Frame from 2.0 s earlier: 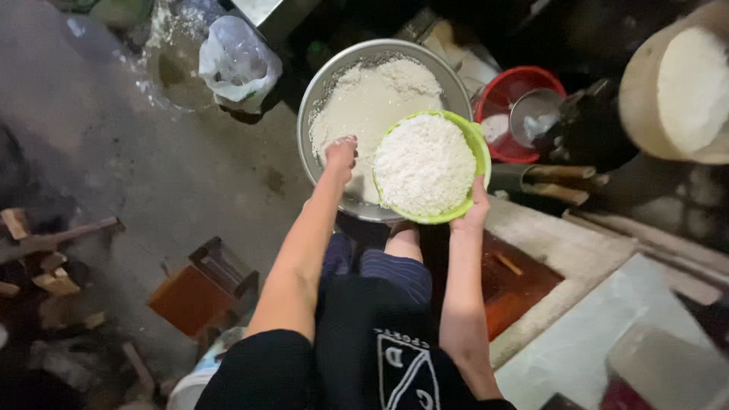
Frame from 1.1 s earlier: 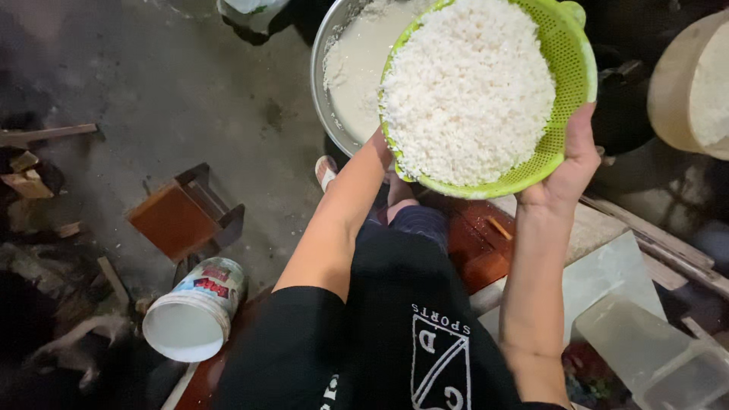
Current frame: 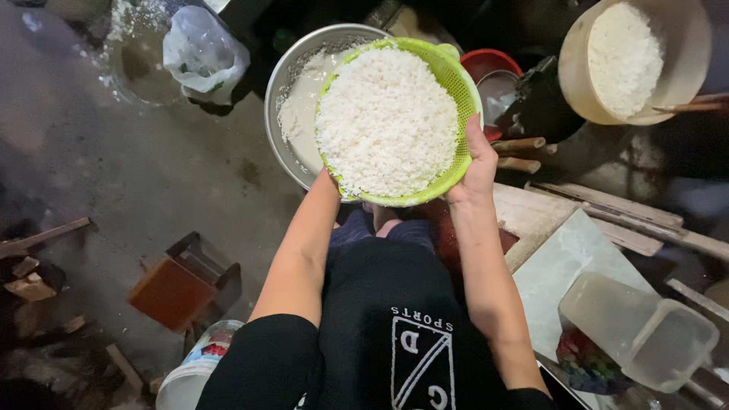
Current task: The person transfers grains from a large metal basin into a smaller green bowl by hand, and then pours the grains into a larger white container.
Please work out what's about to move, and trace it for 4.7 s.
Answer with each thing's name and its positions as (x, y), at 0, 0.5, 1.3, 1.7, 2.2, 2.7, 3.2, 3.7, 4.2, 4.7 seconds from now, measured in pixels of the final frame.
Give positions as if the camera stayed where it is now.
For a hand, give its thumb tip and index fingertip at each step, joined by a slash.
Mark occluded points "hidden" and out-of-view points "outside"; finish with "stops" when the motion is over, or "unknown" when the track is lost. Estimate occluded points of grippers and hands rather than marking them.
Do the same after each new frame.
green plastic colander: (399, 122) (389, 125) (723, 51) outside outside outside outside outside (637, 120) (415, 142)
left hand: (338, 146)/(344, 139) (337, 121)/(342, 114) (558, 68)/(556, 51) (581, 66)/(590, 43) (576, 67)/(584, 51) (576, 68)/(583, 49) (577, 67)/(586, 51) (582, 57)/(591, 48) (586, 36)/(568, 42) (589, 58)/(577, 46)
right hand: (471, 116)/(448, 106) (464, 120)/(444, 113) outside outside outside outside outside outside (647, 169)/(675, 170) (433, 120)/(444, 127)

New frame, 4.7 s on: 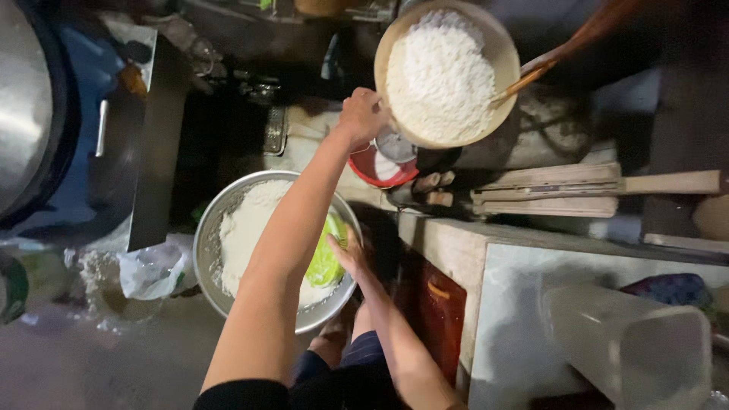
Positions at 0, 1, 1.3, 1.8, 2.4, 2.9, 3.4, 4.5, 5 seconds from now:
orange rubber hose: (526, 80) (542, 78) (544, 77) (546, 75) (543, 84) (523, 87) (521, 103) (519, 97) (522, 91)
left hand: (397, 112)/(386, 104) (423, 68)/(412, 34) (475, 102)/(489, 72) (486, 93)/(491, 81) (404, 136)/(378, 94) (411, 144)/(381, 102) (404, 145)/(398, 113) (406, 168)/(401, 126) (407, 177)/(397, 124)
right hand: (324, 230)/(345, 219) (537, 74)/(549, 69) (539, 77)/(545, 77) (549, 79)/(554, 80) (532, 92)/(542, 86) (508, 91)/(528, 89) (513, 102)/(532, 101) (506, 97)/(525, 90) (517, 83)/(536, 79)

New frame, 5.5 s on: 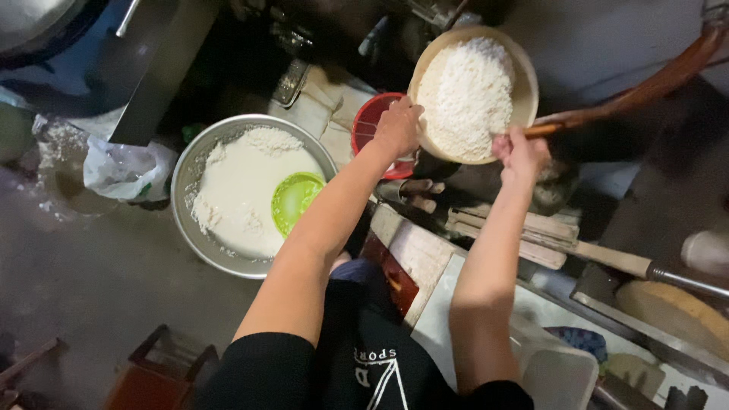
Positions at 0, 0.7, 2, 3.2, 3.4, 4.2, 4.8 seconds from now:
orange rubber hose: (538, 130) (572, 129) stops
left hand: (418, 134)/(426, 116) (429, 147)/(427, 121) (423, 139)/(422, 94) (422, 134)/(418, 84) (422, 138)/(418, 85) (424, 148)/(417, 88) (420, 133)/(422, 78)
right hand: (519, 130)/(521, 137) (452, 49)/(455, 59) (496, 82)/(494, 83) (503, 72)/(504, 73) (507, 72)/(497, 59) (515, 82)/(508, 71) (452, 84)/(448, 88)

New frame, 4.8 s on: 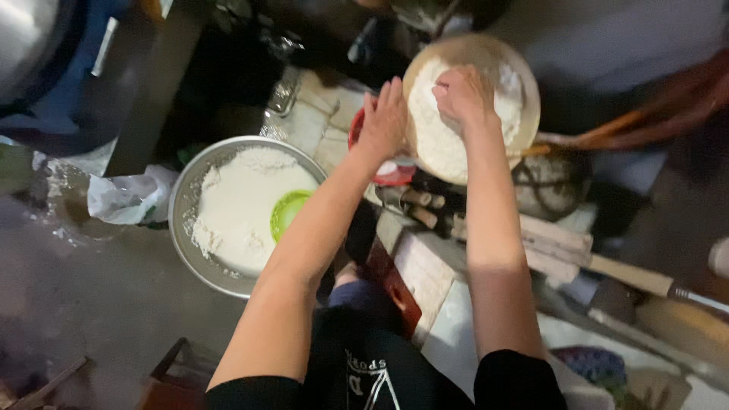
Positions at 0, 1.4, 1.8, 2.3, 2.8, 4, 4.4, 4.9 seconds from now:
left hand: (408, 147)/(405, 90) (419, 159)/(404, 112) (416, 159)/(406, 118) (419, 162)/(407, 115) (416, 166)/(406, 116) (423, 166)/(413, 121) (423, 160)/(406, 110) (424, 157)/(408, 118)
right hand: (439, 94)/(435, 97) (488, 133)/(487, 120) (501, 143)/(504, 127) (526, 118)/(519, 115) (497, 82)/(492, 80) (442, 118)/(448, 117) (534, 120)/(537, 128) (485, 133)/(480, 125)

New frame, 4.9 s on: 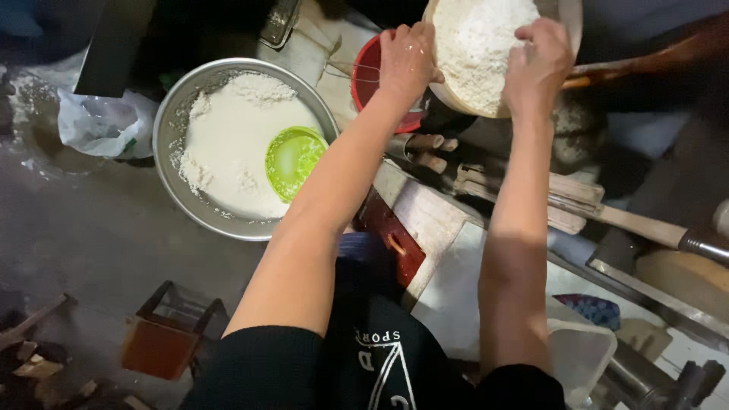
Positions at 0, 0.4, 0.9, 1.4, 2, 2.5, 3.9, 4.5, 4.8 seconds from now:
left hand: (444, 82)/(432, 31) (446, 85)/(432, 33) (447, 82)/(432, 41) (443, 85)/(429, 42) (418, 58)/(434, 21) (434, 57)/(421, 40) (437, 59)/(446, 44) (422, 44)/(420, 36) (385, 47)/(381, 39)
right hand: (522, 48)/(519, 37) (522, 55)/(526, 33) (605, 88)/(633, 84) (580, 82)/(598, 77) (547, 111)/(541, 100) (544, 119)/(539, 111) (535, 118)/(529, 109) (537, 117)/(528, 107) (545, 111)/(543, 102)

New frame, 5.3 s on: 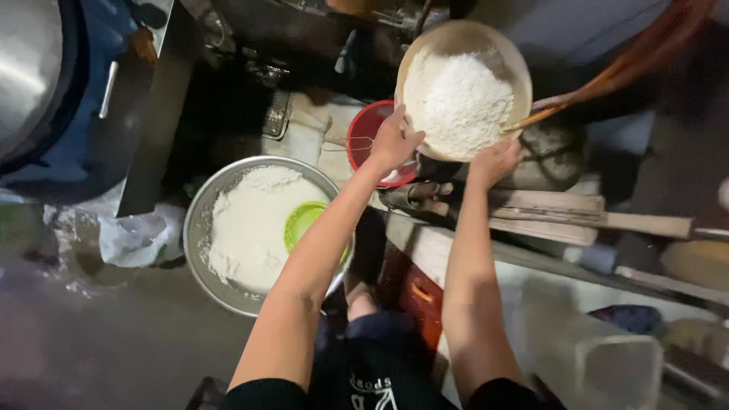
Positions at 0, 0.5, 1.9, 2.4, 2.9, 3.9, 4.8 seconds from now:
left hand: (427, 138)/(406, 108) (429, 126)/(411, 118) (427, 148)/(396, 113) (418, 165)/(410, 132) (393, 163)/(410, 126) (389, 162)/(409, 128) (370, 183)/(374, 143)
right hand: (514, 140)/(514, 139) (506, 143)/(512, 144) (500, 142)/(520, 143) (492, 152)/(490, 148) (492, 153)/(491, 147) (493, 156)/(491, 152) (492, 147)/(494, 144)

